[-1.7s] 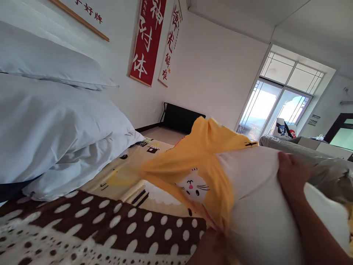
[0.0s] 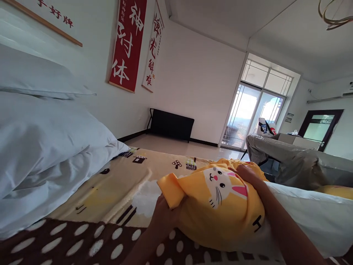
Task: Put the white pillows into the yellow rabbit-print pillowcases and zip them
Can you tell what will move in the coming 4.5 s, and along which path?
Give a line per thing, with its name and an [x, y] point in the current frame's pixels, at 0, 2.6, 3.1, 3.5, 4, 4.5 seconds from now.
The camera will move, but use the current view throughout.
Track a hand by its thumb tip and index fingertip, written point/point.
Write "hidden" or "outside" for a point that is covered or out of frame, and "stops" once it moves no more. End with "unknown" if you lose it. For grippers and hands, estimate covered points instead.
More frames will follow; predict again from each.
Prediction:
yellow rabbit-print pillowcase: [218, 206] [205, 186] [204, 188] [203, 196] stops
white pillow: [298, 221] [262, 203] [258, 192] [255, 198] [258, 199] [261, 202]
left hand: [187, 197]/[182, 204] [189, 174]/[183, 170] [192, 181]/[189, 180] [184, 172]/[183, 176] [185, 177]/[184, 181] unknown
right hand: [231, 171]/[236, 176] [259, 179]/[257, 178] unknown

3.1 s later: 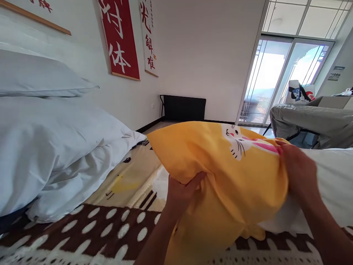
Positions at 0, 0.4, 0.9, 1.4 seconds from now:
yellow rabbit-print pillowcase: [221, 180] [220, 187] stops
white pillow: [312, 191] [300, 194] [310, 200] [309, 197]
left hand: [203, 172]/[200, 170] [191, 162]/[192, 165] [191, 170]/[192, 172] unknown

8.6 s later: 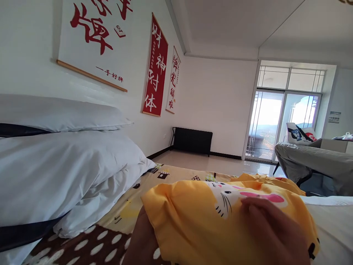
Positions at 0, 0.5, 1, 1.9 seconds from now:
yellow rabbit-print pillowcase: [215, 225] [213, 225] [238, 216] [235, 216]
white pillow: hidden [340, 242] [313, 233] [281, 241]
right hand: [248, 195]/[239, 194] [218, 185]/[225, 200] [185, 210]/[187, 207] [195, 179]/[189, 183]

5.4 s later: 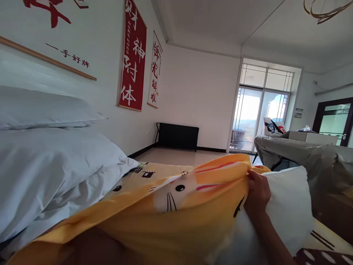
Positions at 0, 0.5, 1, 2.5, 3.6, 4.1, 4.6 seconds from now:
yellow rabbit-print pillowcase: [176, 213] [171, 198] [167, 195] [179, 205] [201, 205] [198, 199] [195, 194]
white pillow: [273, 217] [240, 199] [254, 198] [238, 208] hidden [242, 242] [219, 243]
right hand: [250, 179]/[247, 173] [248, 180]/[240, 172] [218, 216]/[215, 216] [237, 176]/[232, 170] [248, 193]/[248, 184] [269, 202]/[270, 213] [245, 214]/[242, 206]

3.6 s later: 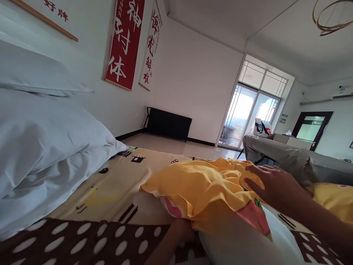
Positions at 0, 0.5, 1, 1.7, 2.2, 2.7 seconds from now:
yellow rabbit-print pillowcase: [201, 191] [197, 186] [193, 181] [195, 175] [204, 182] [205, 195]
white pillow: hidden [240, 223] [227, 223] [230, 205] stops
right hand: [247, 183]/[247, 175] [257, 192]/[256, 202] [237, 201]/[234, 195] [231, 188]/[227, 184] [238, 205]/[229, 203] [258, 206]/[249, 208]

